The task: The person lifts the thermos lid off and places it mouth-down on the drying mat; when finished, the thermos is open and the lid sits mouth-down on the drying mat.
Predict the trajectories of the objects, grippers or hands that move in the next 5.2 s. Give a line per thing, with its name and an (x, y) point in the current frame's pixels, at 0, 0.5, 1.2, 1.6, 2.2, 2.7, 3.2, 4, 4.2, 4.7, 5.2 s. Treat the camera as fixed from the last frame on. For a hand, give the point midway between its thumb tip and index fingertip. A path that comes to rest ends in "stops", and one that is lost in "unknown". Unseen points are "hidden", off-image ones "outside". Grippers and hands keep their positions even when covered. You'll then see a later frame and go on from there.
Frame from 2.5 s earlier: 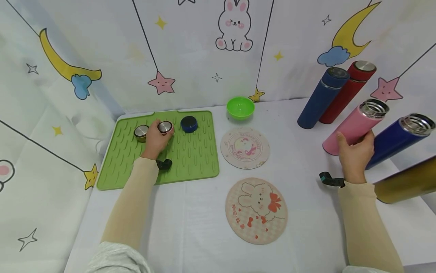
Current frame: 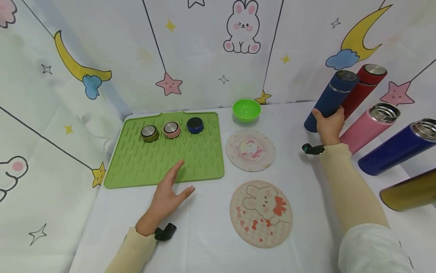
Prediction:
matte navy thermos body: (327, 105) (315, 114) (264, 158) (262, 166) (258, 180) (259, 170) (258, 176) (257, 174) (258, 169) (258, 183) (251, 188)
navy lid with printed black top: (345, 80) (336, 87) (276, 139) (249, 185) (244, 199) (242, 183) (245, 192) (242, 193) (239, 183) (244, 201) (242, 219)
left hand: (189, 175) (199, 173) (241, 156) (258, 183) (253, 200) (251, 183) (248, 193) (247, 190) (245, 183) (250, 204) (250, 219)
right hand: (328, 104) (314, 113) (265, 162) (247, 185) (247, 185) (256, 170) (251, 178) (253, 173) (256, 169) (248, 185) (246, 192)

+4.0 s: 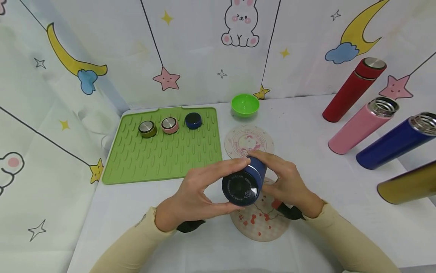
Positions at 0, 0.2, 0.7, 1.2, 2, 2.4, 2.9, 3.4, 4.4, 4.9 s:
matte navy thermos body: (256, 170) (257, 164) (257, 179) (250, 183) (257, 167) (256, 169) (267, 155) (288, 127) (290, 100) (291, 97)
navy lid with printed black top: (241, 188) (238, 178) (243, 197) (242, 214) (243, 180) (237, 183) (208, 172) (169, 167) (133, 159) (134, 158)
left hand: (246, 186) (244, 178) (249, 200) (249, 215) (248, 180) (242, 181) (210, 171) (172, 165) (132, 156) (133, 155)
right hand: (252, 169) (254, 165) (247, 180) (244, 188) (252, 170) (253, 170) (266, 159) (286, 130) (289, 99) (291, 96)

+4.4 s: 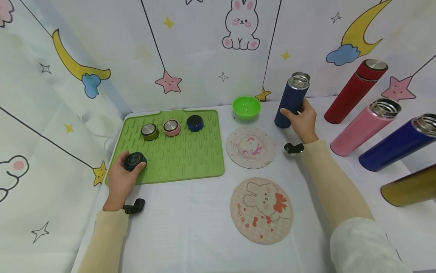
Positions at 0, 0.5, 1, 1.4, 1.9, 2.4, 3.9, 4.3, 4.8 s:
red thermos body: (350, 96) (350, 96) (350, 96) (350, 96) (350, 96) (350, 91) (320, 127) (300, 150) (281, 166)
red lid with steel top: (373, 68) (373, 68) (373, 68) (373, 68) (373, 68) (371, 69) (348, 101) (324, 130) (261, 174)
left hand: (134, 158) (136, 157) (135, 157) (141, 159) (182, 192) (211, 212) (217, 211) (223, 199) (242, 179)
right hand: (290, 101) (292, 98) (301, 100) (334, 106) (351, 98) (352, 97) (321, 126) (297, 153) (257, 183)

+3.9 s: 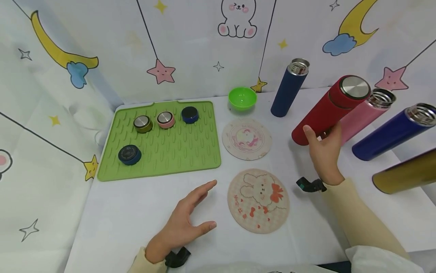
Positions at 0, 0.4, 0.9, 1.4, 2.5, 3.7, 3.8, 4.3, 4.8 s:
red thermos body: (322, 118) (301, 139) (282, 155) (260, 173) (261, 156) (259, 159) (261, 157) (258, 171) (252, 170)
red lid with steel top: (352, 90) (327, 118) (262, 164) (254, 194) (247, 166) (244, 171) (243, 167) (246, 189) (248, 199)
left hand: (215, 204) (221, 192) (242, 172) (253, 189) (246, 168) (247, 173) (246, 168) (252, 189) (251, 198)
right hand: (318, 117) (295, 145) (255, 175) (250, 177) (255, 158) (255, 161) (255, 159) (249, 171) (247, 175)

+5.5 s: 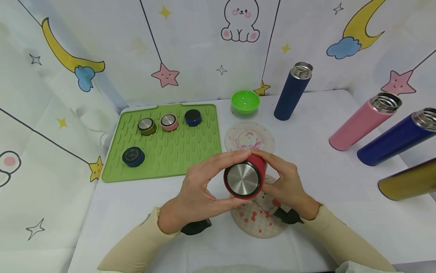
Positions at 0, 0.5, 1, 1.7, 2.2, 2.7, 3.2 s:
red thermos body: (259, 164) (257, 167) (273, 150) (307, 119) (319, 104) (324, 101) (327, 101)
red lid with steel top: (243, 179) (228, 176) (207, 166) (179, 155) (169, 153) stops
left hand: (249, 180) (235, 177) (213, 166) (182, 153) (172, 150) stops
right hand: (253, 167) (257, 162) (272, 154) (303, 121) (316, 105) (322, 102) (325, 103)

